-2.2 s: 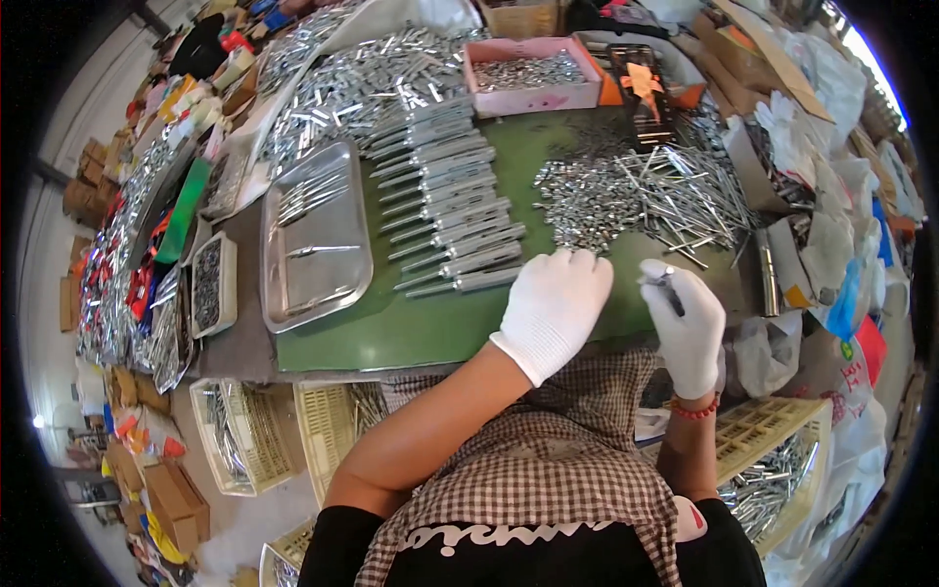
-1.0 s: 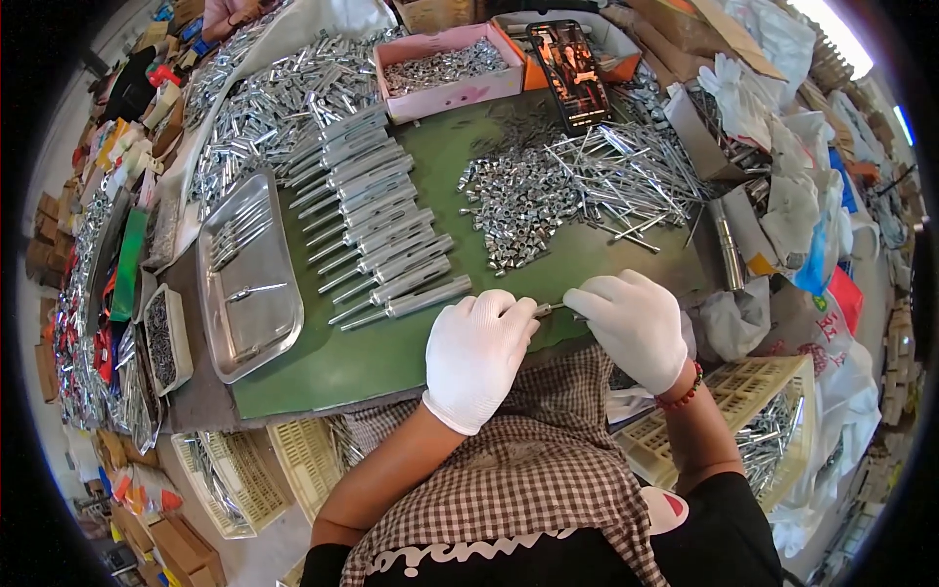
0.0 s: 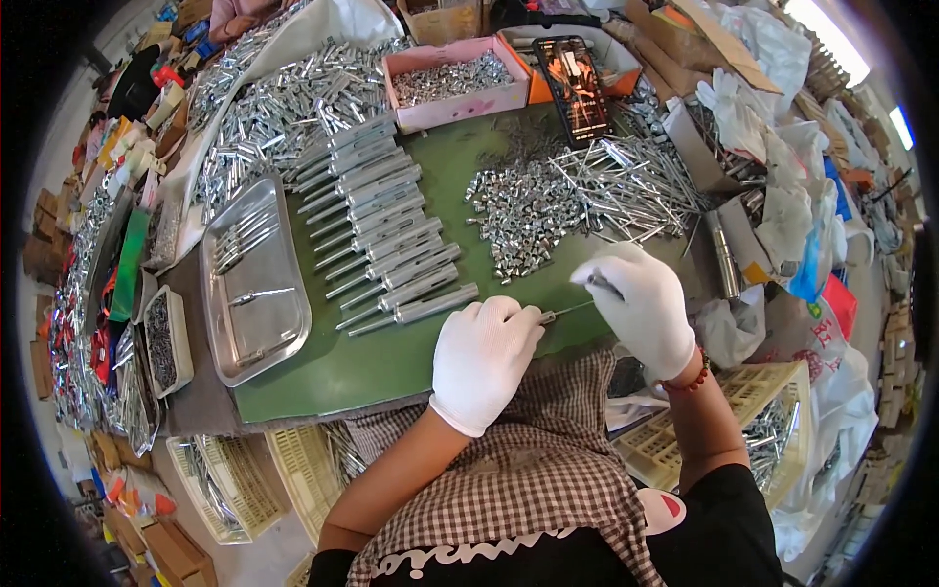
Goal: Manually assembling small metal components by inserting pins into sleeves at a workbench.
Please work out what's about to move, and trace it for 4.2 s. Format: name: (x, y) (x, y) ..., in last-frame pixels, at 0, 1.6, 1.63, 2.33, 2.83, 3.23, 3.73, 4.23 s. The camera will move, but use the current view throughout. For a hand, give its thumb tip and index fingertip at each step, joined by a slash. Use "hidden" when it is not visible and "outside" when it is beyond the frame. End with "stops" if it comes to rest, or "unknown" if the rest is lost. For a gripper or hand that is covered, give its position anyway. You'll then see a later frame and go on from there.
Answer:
small dark metal hand tool: (606, 286) (580, 324) (580, 325) (566, 339) (714, 309) (655, 335) (646, 348) (610, 326)
silver metal sleeve with rod: (428, 305) (428, 305) (428, 305) (449, 302) (521, 336) (537, 348) stops
slim metal plunger cylinder: (546, 318) (545, 317) (544, 316) (541, 329) (676, 258) (618, 300) (614, 312) (575, 323)
thin metal pin: (574, 308) hidden hidden hidden (602, 306) (578, 329) (578, 331) hidden
left hand: (534, 334)/(534, 318) (533, 334)/(533, 319) (532, 334)/(532, 319) (439, 322)/(433, 301) (520, 353)/(516, 325) (537, 366)/(534, 335) (536, 369)/(534, 338) (521, 361)/(534, 319)
right hand: (592, 279)/(585, 272) (575, 325)/(558, 302) (572, 324)/(556, 301) (567, 338)/(551, 315) (649, 285)/(650, 236) (597, 321)/(605, 285) (590, 331)/(601, 299) (554, 348)/(548, 321)

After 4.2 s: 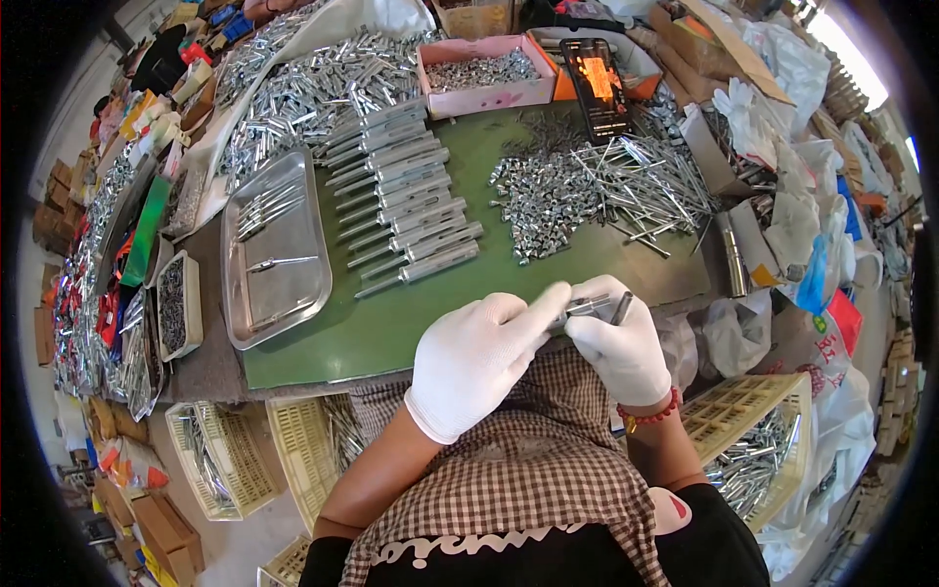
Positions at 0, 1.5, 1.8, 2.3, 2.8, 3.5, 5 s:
small dark metal hand tool: (622, 308) (569, 299) (573, 285) (559, 280) (488, 268) (523, 237) (486, 251)
silver metal sleeve with rod: (553, 321) (525, 308) (527, 307) (527, 306) (513, 320) stops
left hand: (535, 338)/(550, 295) (504, 321)/(513, 309) (508, 321)/(515, 307) (505, 322)/(514, 308) (492, 332)/(502, 317) (496, 328)/(506, 311) (493, 331)/(509, 312)
right hand: (567, 326)/(562, 301) (549, 304)/(550, 295) (551, 292)/(550, 283) (548, 281)/(536, 273) (493, 268)/(490, 260) (518, 243)/(510, 237) (475, 262)/(489, 244)

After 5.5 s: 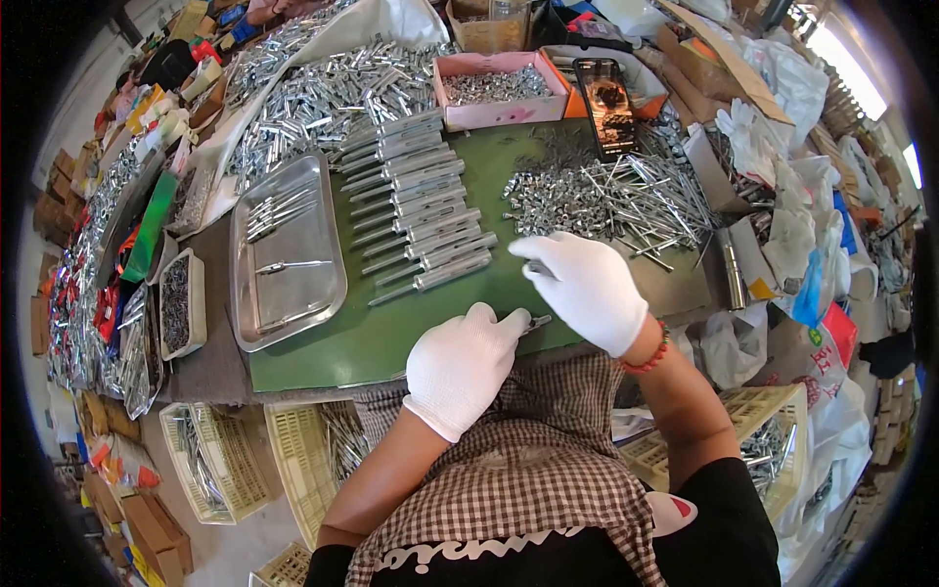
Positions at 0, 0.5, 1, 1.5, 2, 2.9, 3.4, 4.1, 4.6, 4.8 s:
small dark metal hand tool: (538, 267) (555, 329) (555, 329) (611, 280) (577, 283) (573, 334) (575, 330) (613, 276) (588, 318) (616, 283)
silver metal sleeve with rod: (530, 326) (526, 331) (523, 332) (533, 327) (533, 327) (542, 334) (544, 334) (550, 325) (503, 354) (533, 326)
left hand: (507, 338)/(518, 323) (506, 339)/(513, 329) (507, 341)/(514, 328) (513, 339)/(517, 329) (510, 341)/(518, 330) (525, 341)/(533, 331) (525, 343)/(535, 328) (532, 345)/(543, 321) (541, 342)/(534, 336) (527, 339)/(514, 330)
right hand: (530, 271)/(522, 256) (536, 329)/(543, 323) (544, 330)/(543, 322) (592, 278)/(587, 269) (562, 287)/(570, 284) (563, 335)/(560, 327) (561, 332)/(564, 326) (629, 247)/(591, 286) (610, 274)/(576, 317) (630, 258)/(597, 301)

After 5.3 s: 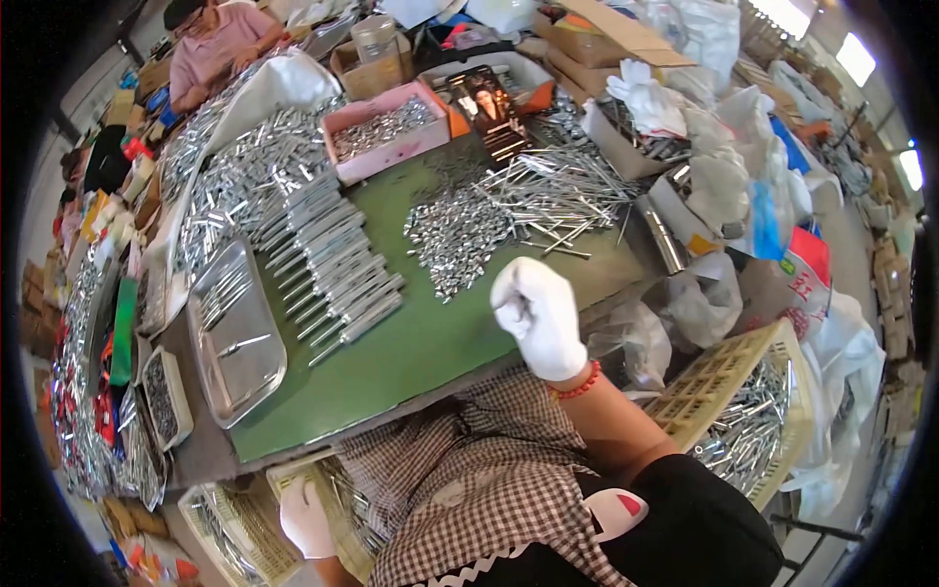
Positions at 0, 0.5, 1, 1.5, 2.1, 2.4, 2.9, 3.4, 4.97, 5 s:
small dark metal hand tool: hidden hidden hidden hidden hidden hidden (496, 323) (498, 321) (475, 234) (472, 231)
silver metal sleeve with rod: (368, 320) (368, 320) (368, 320) (368, 320) (391, 315) (397, 323) (463, 349) (454, 351) (466, 343) (466, 343)
off-white wiping rag: (719, 191) (729, 185) (392, 349) (522, 316) (711, 193) stops
left hand: (310, 486)/(303, 482) (346, 374)/(344, 357) (334, 353)/(337, 337) (349, 357)/(348, 341) (388, 330)/(378, 320) (394, 341)/(387, 320) (457, 368)/(448, 336) (461, 375)/(447, 338) (451, 360)/(458, 344) (451, 360)/(458, 344)
right hand: (516, 269)/(506, 296) (735, 189)/(738, 169) (413, 362)/(413, 338) (545, 322)/(529, 321) (631, 237)/(623, 217) (508, 317)/(493, 289) (482, 335)/(466, 329) (489, 332)/(474, 338) (477, 239)/(474, 234) (474, 239)/(472, 232)

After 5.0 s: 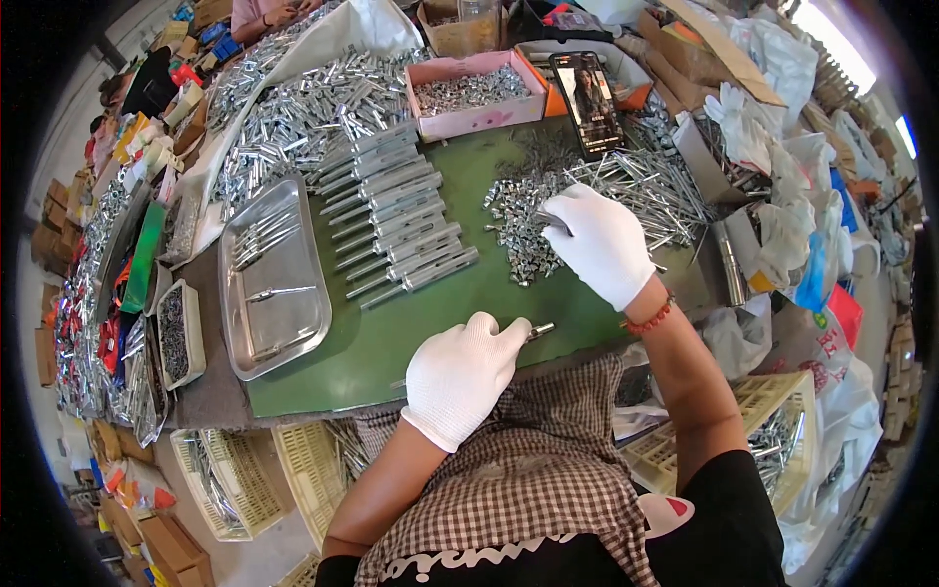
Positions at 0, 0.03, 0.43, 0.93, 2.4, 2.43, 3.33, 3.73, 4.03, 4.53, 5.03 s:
small dark metal hand tool: (553, 222) (550, 218) (559, 221) (544, 338) (556, 337) (557, 337) (603, 281) (568, 303) (586, 300) (577, 295) (568, 290)
silver metal sleeve with rod: (531, 335) (531, 334) (530, 334) (530, 338) (530, 337) (531, 336) (538, 330) (529, 337) (481, 353) hidden hidden
silver metal sleeve with rod: (436, 271) (436, 271) (436, 271) (436, 271) (436, 271) (436, 271) (436, 271) (436, 271) (436, 271) (436, 271) (461, 275)
left hand: (507, 348)/(516, 332) (507, 348)/(517, 332) (504, 349)/(516, 333) (510, 353)/(517, 334) (512, 351)/(519, 338) (511, 351)/(519, 337) (513, 353)/(527, 327) (510, 356)/(516, 336) (530, 342)/(516, 337) (354, 423)/(345, 406) (455, 289)/(445, 273)
right hand: (555, 228)/(552, 222) (551, 226)/(549, 219) (560, 229)/(558, 223) (542, 340)/(546, 331) (549, 339)/(547, 330) (548, 339)/(547, 330) (590, 266)/(567, 303) (575, 273)/(544, 316) (593, 266)/(568, 307) (562, 279)/(544, 292) (553, 293)/(528, 286)

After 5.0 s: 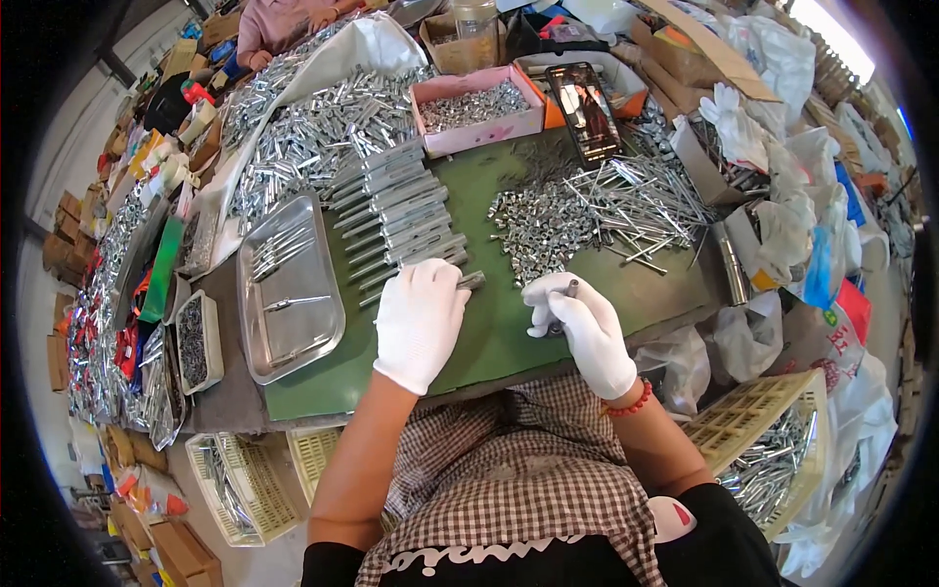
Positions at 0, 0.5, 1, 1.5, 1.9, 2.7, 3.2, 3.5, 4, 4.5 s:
small dark metal hand tool: (568, 293) (562, 303) (565, 314) (571, 309) (576, 296) (540, 223) (553, 338) (572, 282) (579, 292) (566, 333)
silver metal sleeve with rod: (465, 282) (515, 337) (529, 339) stops
left hand: (461, 296)/(451, 281) (507, 362)/(506, 324) (504, 354)/(522, 331) (508, 352)/(527, 333) stops
right hand: (553, 297)/(530, 291) (552, 311)/(533, 312) (551, 328)/(556, 338) (552, 317)/(561, 337) (561, 299)/(571, 310) (551, 227)/(549, 219) (545, 342)/(549, 334) (568, 283)/(567, 277) (567, 293)/(574, 289) (553, 336)/(554, 328)

